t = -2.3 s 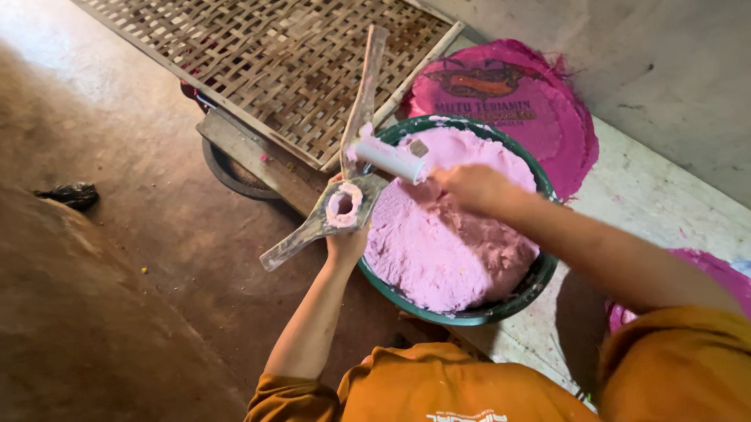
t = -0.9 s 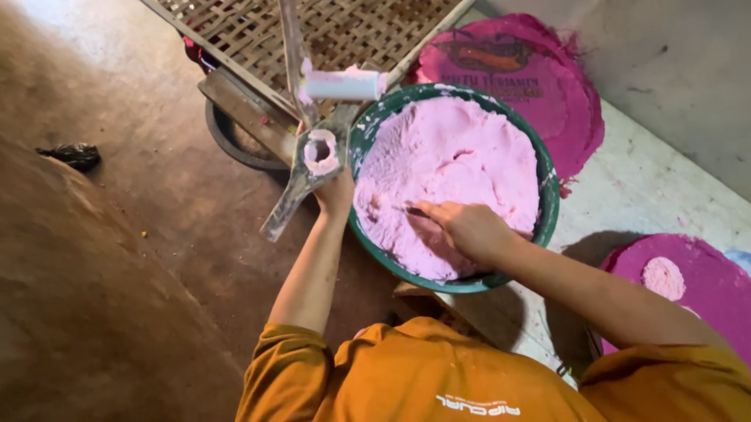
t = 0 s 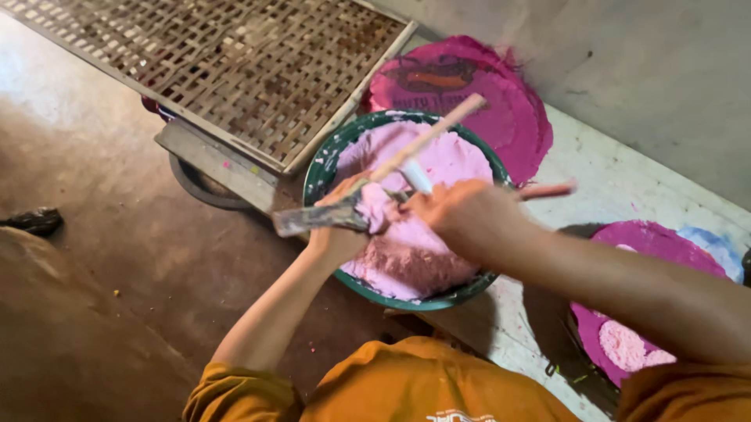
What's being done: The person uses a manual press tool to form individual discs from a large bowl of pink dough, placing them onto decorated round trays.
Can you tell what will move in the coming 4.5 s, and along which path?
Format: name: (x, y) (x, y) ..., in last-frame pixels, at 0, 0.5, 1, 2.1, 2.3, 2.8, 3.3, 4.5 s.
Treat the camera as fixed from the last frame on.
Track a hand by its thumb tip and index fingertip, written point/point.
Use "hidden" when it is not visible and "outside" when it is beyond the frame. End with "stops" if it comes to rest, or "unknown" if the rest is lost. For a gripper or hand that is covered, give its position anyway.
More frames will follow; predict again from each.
wooden dough press with brass barrel: (370, 197) (365, 171) (366, 160) (392, 213) (367, 199) (348, 190) (365, 201) (350, 149)
wooden-handled spatula: (469, 197) (423, 207) (422, 210) (506, 229) (546, 223) (549, 217) (545, 222) (410, 220)
left hand: (389, 216)/(375, 194) (367, 173)/(354, 149) (374, 177)/(372, 140) (408, 225)/(403, 187) (381, 205)/(373, 166) (377, 198)/(361, 160) (377, 214)/(370, 167) (360, 153)/(345, 117)
right hand: (434, 222)/(425, 207) (444, 233)/(432, 191) (433, 227)/(428, 192) (433, 236)/(433, 228) (507, 237)/(492, 227) (529, 231)/(505, 220) (491, 236)/(474, 223) (422, 238)/(410, 205)

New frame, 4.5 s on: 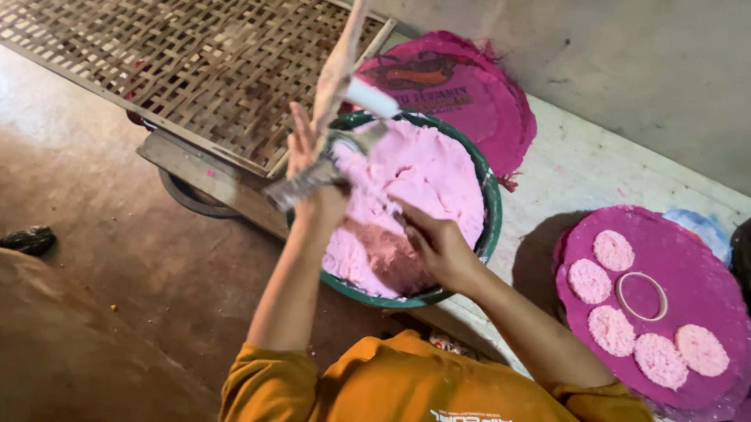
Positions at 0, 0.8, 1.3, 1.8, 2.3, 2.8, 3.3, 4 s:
wooden dough press with brass barrel: (334, 147) (681, 349) outside outside outside (718, 303) (718, 288) (715, 291)
wooden-handled spatula: (399, 216) (416, 243) stops
thin white ring mold: (642, 297) (642, 297) (642, 297) (653, 314) outside stops
left hand: (346, 150)/(328, 114) (631, 368)/(618, 338) outside/(747, 413) (619, 323)/(643, 307) (711, 223)/(736, 239) (632, 203)/(643, 217) (647, 191)/(653, 205) (648, 195)/(657, 208)
right hand: (411, 232)/(398, 200) outside outside outside outside outside/(742, 384) outside/(740, 350) outside/(736, 363)

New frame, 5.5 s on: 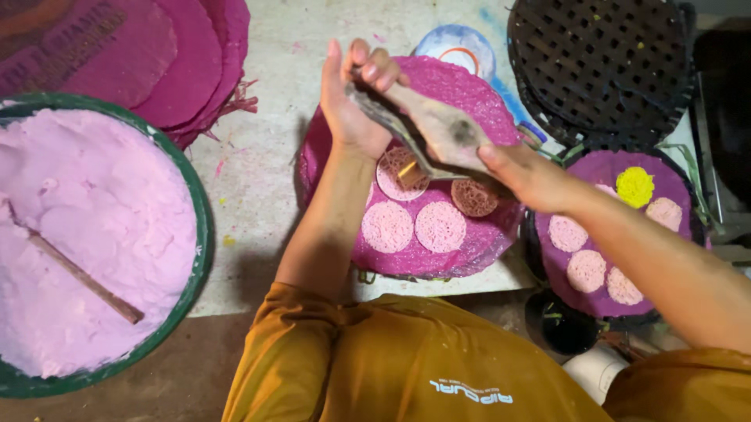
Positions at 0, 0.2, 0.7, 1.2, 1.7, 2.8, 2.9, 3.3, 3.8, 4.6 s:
wooden dough press with brass barrel: (444, 138) (427, 148) (438, 135) (511, 123) (589, 162) (503, 135) (493, 120) (470, 119) (460, 108) (488, 358)
thin white ring mold: (402, 173) (402, 173) (402, 173) (410, 181) (411, 182) (455, 147) stops
left hand: (328, 43)/(357, 64) (315, 58)/(343, 83) (349, 92)/(389, 113) (384, 207)/(393, 171) (425, 200)/(378, 145) (422, 30)/(447, 37) (397, 31)/(419, 52) (383, 49)/(391, 72) (383, 41)/(389, 63) (486, 406)/(513, 378)
right hand: (485, 149)/(492, 188) (468, 159)/(465, 179) (477, 158)/(482, 180) (557, 168)/(502, 177) (632, 222)/(554, 183) (546, 138)/(522, 179) (534, 122)/(541, 177) (505, 117)/(528, 160) (497, 115)/(498, 131) (557, 393)/(562, 297)

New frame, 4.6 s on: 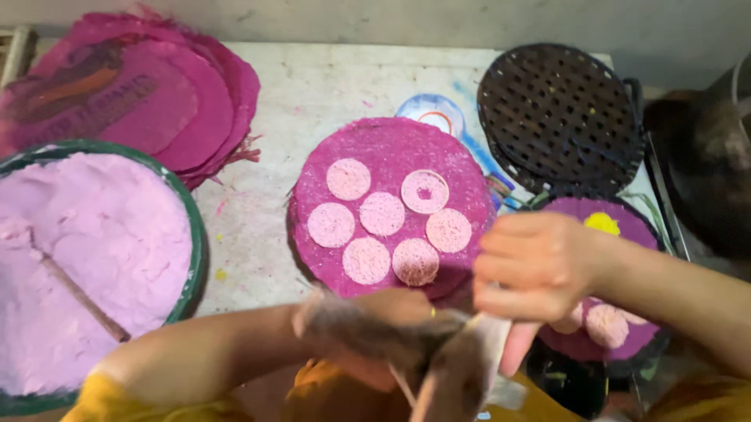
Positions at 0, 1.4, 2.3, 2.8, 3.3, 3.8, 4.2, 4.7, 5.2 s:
wooden dough press with brass barrel: (440, 352) outside outside outside outside outside outside outside outside
wooden-handled spatula: (75, 291) (66, 204) outside outside outside outside outside outside outside
left hand: (440, 400)/(468, 377) outside outside outside outside (0, 289)/outside outside outside outside
right hand: (494, 375)/(494, 290) (95, 209)/(95, 195) (24, 260)/(2, 248) outside outside outside outside outside outside

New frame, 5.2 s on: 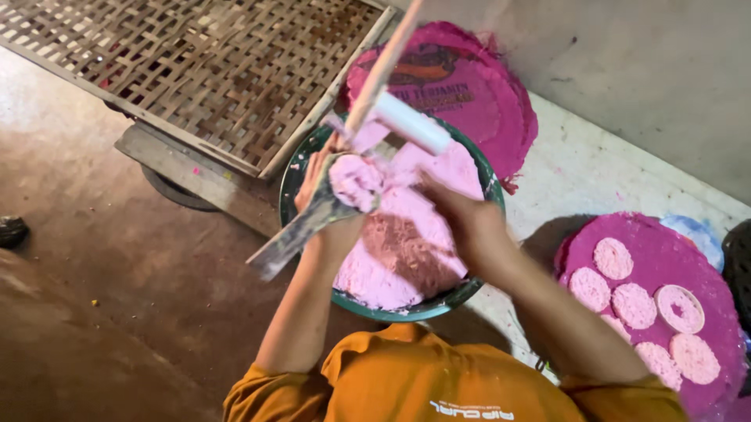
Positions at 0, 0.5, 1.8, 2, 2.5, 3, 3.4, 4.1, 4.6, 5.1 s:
wooden dough press with brass barrel: (350, 166) (347, 150) outside outside outside outside outside outside outside outside
wooden-handled spatula: (422, 188) (418, 208) (402, 265) stops
left hand: (360, 174)/(345, 147) (365, 172)/(354, 142) outside outside outside outside (745, 225)/outside (665, 290)/(688, 288) (682, 291)/(706, 292) (671, 290)/(672, 292)
right hand: (436, 207)/(419, 170) (428, 225)/(419, 193) outside outside outside outside outside outside outside outside

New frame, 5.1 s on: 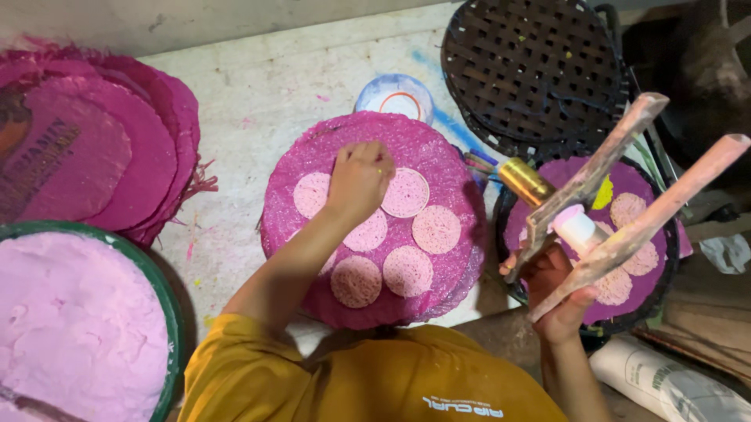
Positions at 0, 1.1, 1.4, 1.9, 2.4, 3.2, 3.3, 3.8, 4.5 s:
wooden dough press with brass barrel: (581, 232) (598, 223) (566, 219) (485, 237) (471, 228) (291, 219) (293, 223) (289, 209) (307, 203)
thin white ring mold: (404, 191) (355, 141) (355, 141) (334, 279) (300, 242) (279, 254) stops
round tray with magenta liner: (373, 220) (377, 209) (370, 225) (376, 243) (367, 233) stops
left hand: (385, 175)/(389, 174) (308, 147)/(315, 138) (269, 209)/(263, 197) (319, 284)/(300, 264) (284, 233)/(268, 227) (154, 199)/(177, 195) (166, 203)/(187, 199) (163, 176)/(187, 180) (188, 168)/(205, 173)
right hand: (597, 297)/(526, 246) (616, 297)/(543, 242) (593, 290)/(511, 239) (526, 319)/(443, 266) (505, 306)/(450, 251) (340, 214)/(380, 252) (337, 216)/(383, 256) (318, 220)/(336, 223) (345, 209)/(373, 227)

